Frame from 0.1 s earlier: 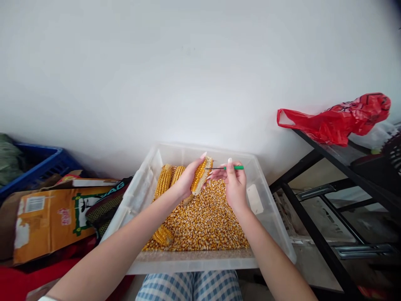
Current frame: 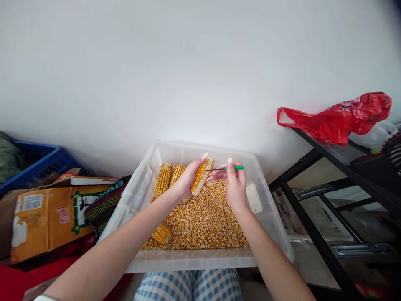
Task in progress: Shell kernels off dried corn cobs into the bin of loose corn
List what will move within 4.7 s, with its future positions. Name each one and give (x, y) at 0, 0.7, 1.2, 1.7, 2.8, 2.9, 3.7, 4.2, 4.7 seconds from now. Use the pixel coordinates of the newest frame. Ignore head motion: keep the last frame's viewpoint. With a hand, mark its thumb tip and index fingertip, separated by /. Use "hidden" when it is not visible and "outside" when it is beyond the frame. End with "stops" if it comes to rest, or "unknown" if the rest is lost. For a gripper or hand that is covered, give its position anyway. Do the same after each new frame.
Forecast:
green-handled screwdriver: (227, 168) (225, 170) (223, 171) (222, 171) (221, 171) (220, 171) (215, 175) (214, 175) (227, 167)
left hand: (206, 158)/(214, 168) (213, 165)/(212, 173) (212, 169)/(210, 172) (207, 161)/(206, 168) (211, 170)/(209, 173) (212, 173)/(209, 175) (200, 159)/(210, 166) (196, 158)/(208, 164) (206, 158)/(209, 164)
right hand: (230, 163)/(226, 167) (224, 165)/(222, 170) (222, 165)/(220, 171) (223, 165)/(219, 171) (220, 166)/(217, 171) (219, 167)/(216, 172) (204, 174)/(204, 169) (206, 174)/(203, 173) (234, 163)/(224, 166)

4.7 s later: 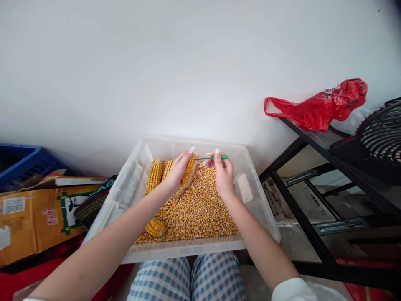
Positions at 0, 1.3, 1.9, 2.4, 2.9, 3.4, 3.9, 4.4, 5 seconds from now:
partly shelled corn cob: (189, 169) (179, 162) (182, 165) (182, 165) (183, 166) (183, 163) (184, 163) (182, 167) (182, 167)
green-handled screwdriver: (213, 158) (197, 165) (197, 167) (196, 168) (197, 170) (194, 169) (200, 172) (202, 167) (200, 167)
left hand: (193, 150)/(197, 156) (180, 142)/(186, 150) (186, 147)/(189, 155) (188, 148)/(190, 154) (190, 149)/(191, 156) (192, 151)/(190, 158) (194, 159)/(193, 163) (190, 151)/(190, 159) (193, 153)/(191, 160)
right hand: (220, 153)/(211, 157) (197, 166)/(191, 167) (196, 169)/(191, 169) (197, 170)/(192, 171) (197, 170)/(194, 172) (196, 172)/(195, 178) (197, 173)/(196, 178) (201, 169)/(198, 171) (200, 169)/(197, 171)

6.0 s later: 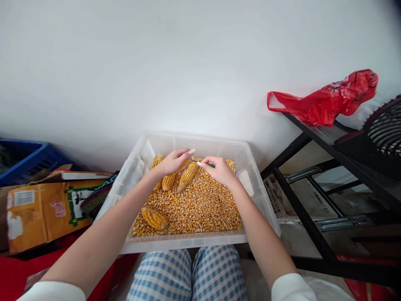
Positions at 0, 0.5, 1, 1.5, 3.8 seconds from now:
partly shelled corn cob: (184, 164) (183, 161) (189, 167) (185, 161) (192, 172)
green-handled screwdriver: (203, 164) (202, 166) (201, 179) (202, 163) (203, 156)
left hand: (194, 153)/(192, 162) (195, 157)/(191, 164) (199, 168)/(194, 170) (193, 148)/(191, 157) unknown
right hand: (202, 164)/(201, 169) (200, 167)/(200, 172) (196, 184)/(196, 186) (200, 163)/(198, 167) (196, 161)/(199, 164)

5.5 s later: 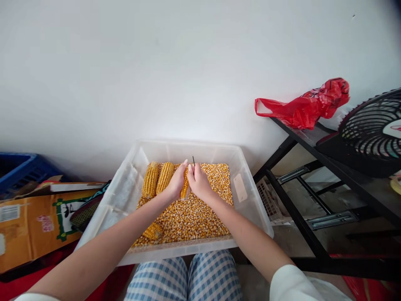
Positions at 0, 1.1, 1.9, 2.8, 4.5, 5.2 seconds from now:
partly shelled corn cob: (185, 181) (184, 175) (185, 176) (179, 172) hidden (172, 174)
green-handled screwdriver: (194, 164) (194, 166) (194, 165) (191, 167) (179, 176) (184, 173)
left hand: (188, 161)/(196, 169) (180, 155)/(186, 164) (181, 158)/(185, 165) (176, 154)/(182, 161) unknown
right hand: (189, 169)/(190, 172) (183, 167)/(188, 172) (183, 169)/(188, 173) (179, 174)/(181, 169) (182, 181)/(183, 181) (185, 174)/(186, 179)

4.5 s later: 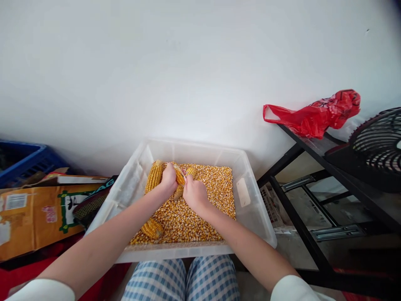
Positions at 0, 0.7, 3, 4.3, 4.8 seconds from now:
partly shelled corn cob: hidden (178, 173) hidden (183, 175) (187, 174)
green-handled screwdriver: (184, 176) (189, 173) (185, 176) (191, 171) (194, 171)
right hand: (187, 181)/(187, 182) (191, 174)/(191, 180) (187, 179)/(188, 175) (188, 170)/(188, 169) (186, 170)/(190, 172)

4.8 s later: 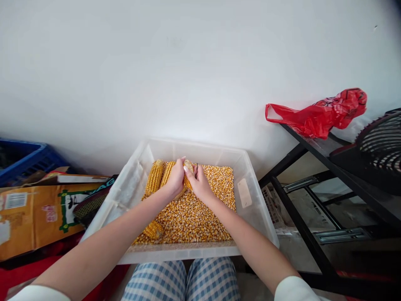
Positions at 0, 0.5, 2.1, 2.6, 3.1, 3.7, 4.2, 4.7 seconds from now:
partly shelled corn cob: (187, 174) (186, 176) (183, 175) (185, 176) (186, 176) (176, 164) (176, 162) (176, 160)
green-handled screwdriver: (194, 171) hidden hidden hidden (195, 189) (190, 171) (194, 175) (193, 175)
right hand: (187, 170)/(190, 172) (192, 169)/(191, 175) (185, 175)/(185, 175) (184, 178)/(186, 180) (190, 169)/(189, 172) (189, 174)/(186, 175) (190, 175)/(188, 180) (191, 175)/(189, 183)

